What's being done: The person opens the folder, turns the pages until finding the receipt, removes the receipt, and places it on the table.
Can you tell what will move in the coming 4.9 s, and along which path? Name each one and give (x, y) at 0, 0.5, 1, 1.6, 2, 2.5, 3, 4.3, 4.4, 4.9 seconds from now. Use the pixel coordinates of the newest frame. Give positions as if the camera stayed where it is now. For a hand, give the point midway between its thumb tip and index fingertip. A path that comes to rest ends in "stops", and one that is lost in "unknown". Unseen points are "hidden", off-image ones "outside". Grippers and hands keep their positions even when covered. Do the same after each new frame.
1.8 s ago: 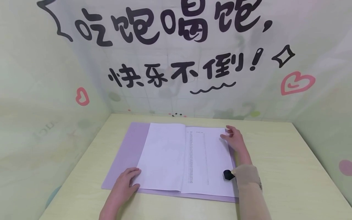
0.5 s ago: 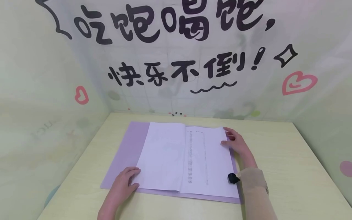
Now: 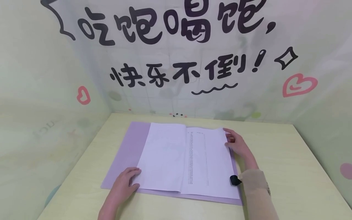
white page with a narrow printed column: (209, 161) (209, 160) (209, 160) (210, 159) (209, 156) (199, 152) (187, 150) (163, 154) (162, 155) (159, 158)
right hand: (219, 136) (220, 135) (220, 137) (221, 129) (217, 121) (204, 111) (186, 106) (155, 116) (153, 118) (149, 127)

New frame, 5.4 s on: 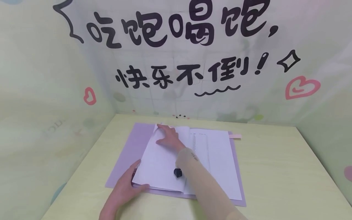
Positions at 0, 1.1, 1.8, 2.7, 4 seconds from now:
right hand: (152, 133) (152, 139) (163, 128) (207, 130) (222, 142)

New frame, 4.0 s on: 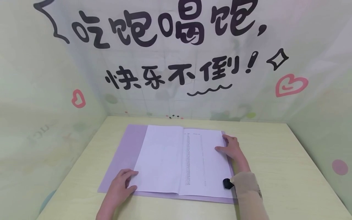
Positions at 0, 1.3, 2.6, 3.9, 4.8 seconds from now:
white page with a narrow printed column: (206, 161) (205, 161) (207, 160) (197, 155) (166, 155)
right hand: (215, 141) (216, 140) (216, 138) (194, 117) (157, 117)

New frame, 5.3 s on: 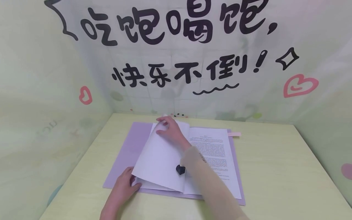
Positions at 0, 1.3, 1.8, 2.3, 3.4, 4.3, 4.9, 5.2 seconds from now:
right hand: (152, 125) (148, 140) (148, 142) (148, 141) (191, 121) (222, 136) (220, 140) (220, 140)

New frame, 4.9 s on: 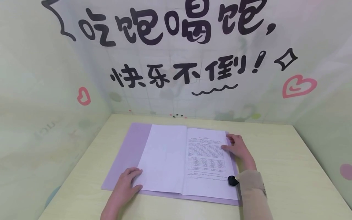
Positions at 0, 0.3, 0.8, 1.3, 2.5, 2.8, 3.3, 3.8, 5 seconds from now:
white page with dense paragraphs: (209, 161) (209, 162) (209, 162) (210, 162) (210, 160) (211, 160) (210, 157) (200, 153) (179, 152)
right hand: (219, 141) (219, 141) (219, 140) (219, 140) (222, 139) (222, 139) (219, 128) (205, 116) (168, 112)

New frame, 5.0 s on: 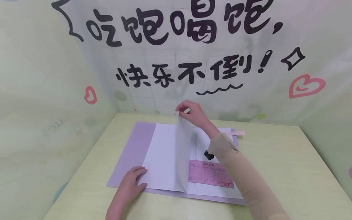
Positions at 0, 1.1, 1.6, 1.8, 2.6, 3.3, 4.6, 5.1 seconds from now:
white page with dense paragraphs: (183, 151) (164, 156) (165, 159) (167, 159) (167, 159) (169, 157) stops
right hand: (173, 112) (152, 136) (152, 141) (151, 141) unknown

